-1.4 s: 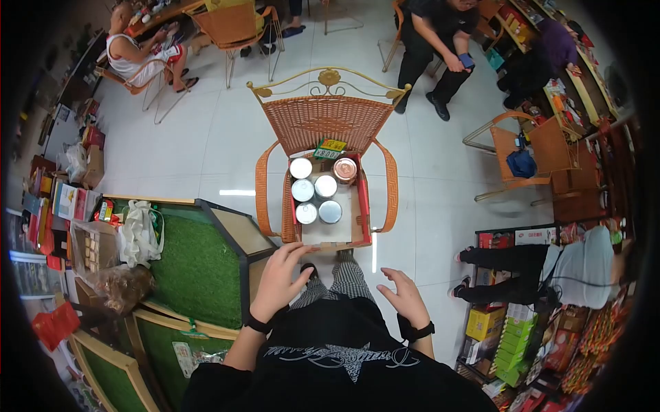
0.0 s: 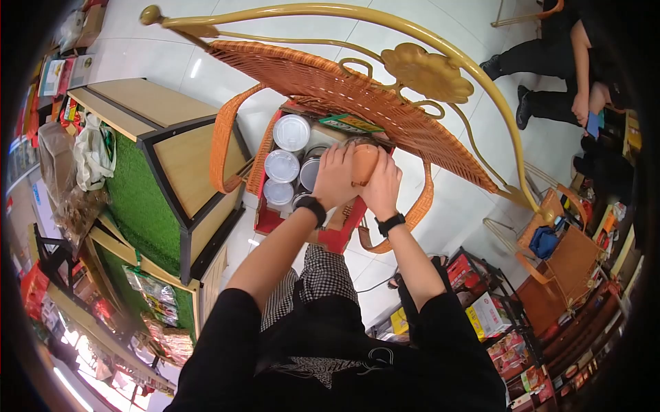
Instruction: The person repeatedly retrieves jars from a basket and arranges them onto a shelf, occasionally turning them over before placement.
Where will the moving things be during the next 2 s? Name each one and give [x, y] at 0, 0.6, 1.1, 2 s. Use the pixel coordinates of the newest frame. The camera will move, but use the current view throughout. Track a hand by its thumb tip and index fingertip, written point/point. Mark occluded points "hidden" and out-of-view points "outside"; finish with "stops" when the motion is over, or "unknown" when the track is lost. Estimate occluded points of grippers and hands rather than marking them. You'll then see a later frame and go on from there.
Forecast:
jar with orange lid: [362, 165] [267, 321] [200, 408] [164, 401]
left hand: [360, 187]/[351, 143] [297, 307]/[267, 267] [221, 400]/[188, 392] [176, 393]/[160, 392]
right hand: [356, 186]/[380, 148] [294, 312]/[292, 275] [222, 403]/[189, 400] [177, 395]/[149, 385]

